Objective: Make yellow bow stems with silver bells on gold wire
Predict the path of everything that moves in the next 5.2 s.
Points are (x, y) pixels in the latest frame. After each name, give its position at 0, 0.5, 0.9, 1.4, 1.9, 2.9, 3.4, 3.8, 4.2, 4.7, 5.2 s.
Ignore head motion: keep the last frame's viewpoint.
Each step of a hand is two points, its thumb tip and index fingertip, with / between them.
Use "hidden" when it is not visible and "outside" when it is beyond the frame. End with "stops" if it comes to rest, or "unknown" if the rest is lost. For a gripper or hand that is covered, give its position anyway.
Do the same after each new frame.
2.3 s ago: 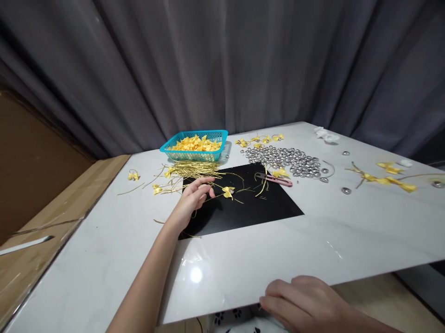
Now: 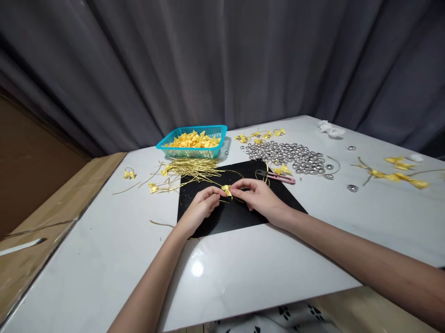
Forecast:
thin gold wire: (227, 200) (227, 198) (227, 197) (227, 194) (227, 195) (227, 196) (227, 197) (232, 190) (239, 193) stops
left hand: (225, 195)/(225, 197) (230, 195)/(226, 192) (234, 196)/(226, 200) (232, 192)/(226, 197) (231, 192)/(226, 198) (231, 192)/(226, 199) (229, 192)/(225, 201) (229, 187)/(229, 194) (235, 189)/(234, 209) (239, 189)/(233, 208) (243, 196)/(231, 209)
right hand: (228, 189)/(230, 192) (224, 200)/(225, 202) (227, 197)/(228, 198) (227, 194)/(227, 196) (227, 197)/(226, 198) (227, 197)/(227, 200) (227, 199)/(226, 200) (231, 186)/(232, 190) (237, 191)/(237, 194) (233, 190)/(239, 194) (233, 190)/(237, 198)

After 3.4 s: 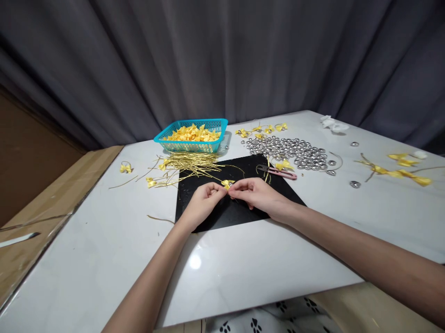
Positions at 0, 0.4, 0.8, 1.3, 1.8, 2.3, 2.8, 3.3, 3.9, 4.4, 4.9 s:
thin gold wire: (228, 191) (233, 184) (241, 187) (240, 187) stops
left hand: (230, 187)/(225, 195) (231, 181)/(231, 189) (237, 182)/(236, 204) (241, 183)/(235, 203) (246, 190)/(232, 204) (242, 192)/(226, 205) (239, 191)/(226, 203) stops
right hand: (228, 194)/(226, 195) (233, 180)/(233, 185) (239, 185)/(239, 188) (235, 184)/(241, 188) (235, 184)/(238, 193) (233, 189)/(236, 194) (233, 195)/(238, 192) (234, 194)/(238, 192) (234, 194)/(238, 192) (234, 195)/(238, 193) (234, 190)/(238, 192)

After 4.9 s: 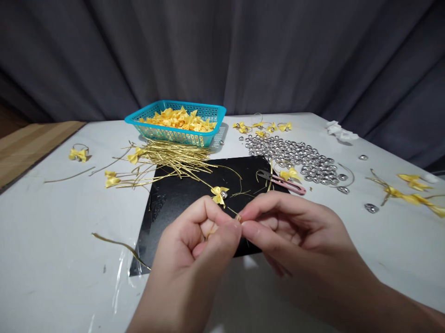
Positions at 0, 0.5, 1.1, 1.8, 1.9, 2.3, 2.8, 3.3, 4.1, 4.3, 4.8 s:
left hand: (243, 226)/(214, 248) (241, 226)/(214, 249) (241, 226)/(215, 247) (245, 224)/(220, 246) (243, 221)/(222, 243) (245, 221)/(225, 243) (241, 221)/(220, 243) stops
right hand: (234, 224)/(240, 228) (235, 225)/(240, 229) (236, 227)/(238, 229) (241, 222)/(240, 225) (242, 222)/(240, 225) (242, 221)/(236, 225) (240, 222)/(237, 221) (241, 220)/(239, 223) (240, 222)/(239, 225) stops

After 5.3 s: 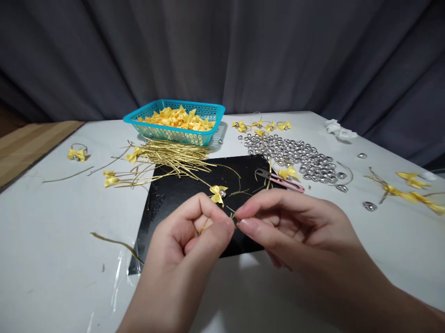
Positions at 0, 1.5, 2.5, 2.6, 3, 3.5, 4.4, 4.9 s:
left hand: (229, 215)/(219, 239) (238, 219)/(221, 244) (234, 215)/(225, 247) (235, 212)/(228, 242) (232, 218)/(226, 248) (234, 216)/(223, 245) (232, 215)/(222, 248) (232, 214)/(215, 247)
right hand: (235, 219)/(235, 222) (234, 218)/(232, 221) (236, 225)/(234, 227) (235, 226)/(235, 224) stops

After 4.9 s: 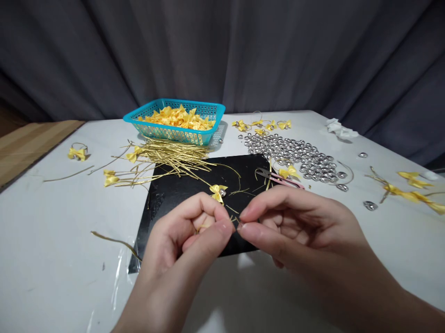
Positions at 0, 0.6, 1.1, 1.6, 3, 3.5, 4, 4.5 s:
thin gold wire: (234, 221) (235, 221) (234, 222) (235, 224) (235, 232) stops
left hand: (232, 213)/(214, 245) (235, 213)/(222, 246) (233, 212)/(221, 243) (233, 219)/(218, 246) (241, 228)/(222, 252) (240, 224)/(223, 249) (240, 226)/(222, 252) (236, 221)/(223, 252)
right hand: (234, 227)/(239, 226) (234, 233)/(239, 226) (234, 229)/(240, 226) (233, 230)/(238, 226) (232, 235)/(236, 236) (233, 240)/(236, 240) (233, 240)/(233, 223) (231, 237)/(231, 227)

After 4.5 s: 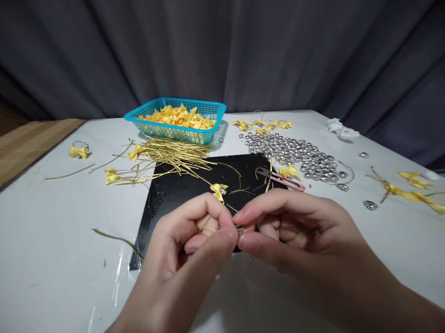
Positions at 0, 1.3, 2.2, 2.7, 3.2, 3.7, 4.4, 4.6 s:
thin gold wire: (238, 230) (235, 231) (236, 223) (236, 217) (238, 224) (238, 219) (232, 209) (228, 207)
left hand: (238, 219)/(225, 249) (254, 226)/(252, 249) (253, 225)/(252, 255) (250, 224)/(248, 247) (254, 223)/(254, 250) (251, 225)/(247, 248) (238, 216)/(242, 236) (239, 214)/(241, 217)
right hand: (233, 234)/(232, 225) (240, 211)/(254, 230) (250, 193)/(249, 212) (249, 211)/(247, 216) (245, 210)/(251, 223) (248, 205)/(251, 214) (226, 234)/(229, 241) (229, 228)/(232, 239)

